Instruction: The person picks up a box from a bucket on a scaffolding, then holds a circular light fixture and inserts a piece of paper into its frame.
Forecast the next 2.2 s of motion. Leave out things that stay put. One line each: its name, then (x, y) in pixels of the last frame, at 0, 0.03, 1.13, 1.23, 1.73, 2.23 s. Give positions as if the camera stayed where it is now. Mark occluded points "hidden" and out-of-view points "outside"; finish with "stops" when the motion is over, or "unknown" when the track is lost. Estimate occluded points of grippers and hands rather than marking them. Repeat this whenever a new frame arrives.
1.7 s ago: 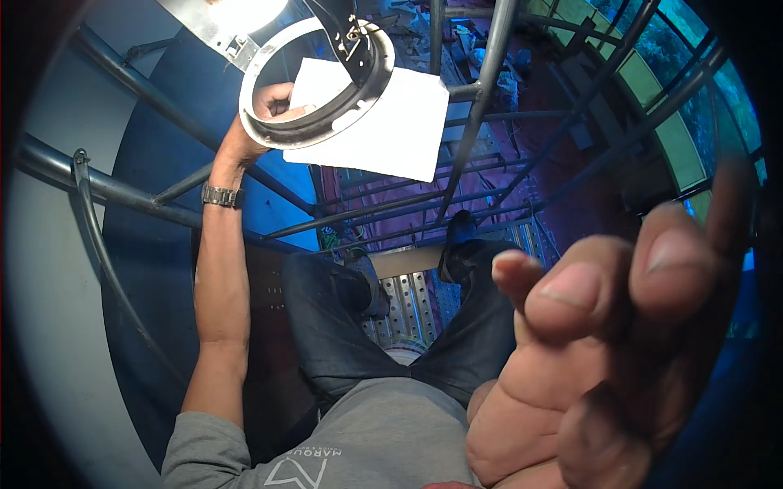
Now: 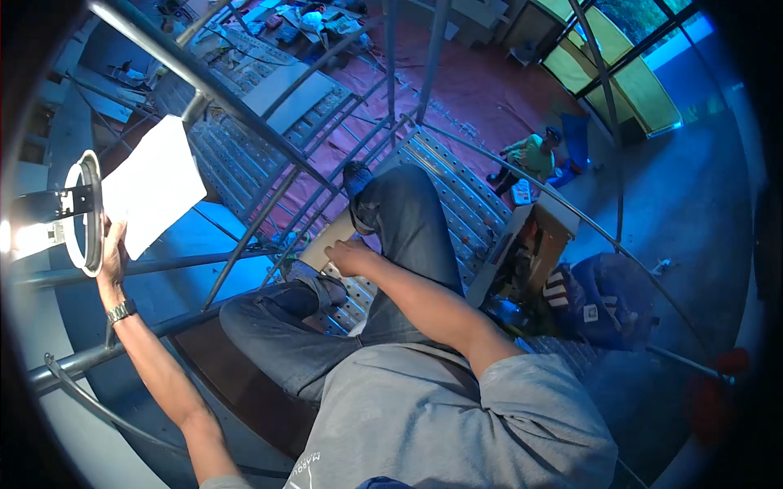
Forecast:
white sheet of paper: (152, 186) (154, 186) (169, 176) (167, 177) stops

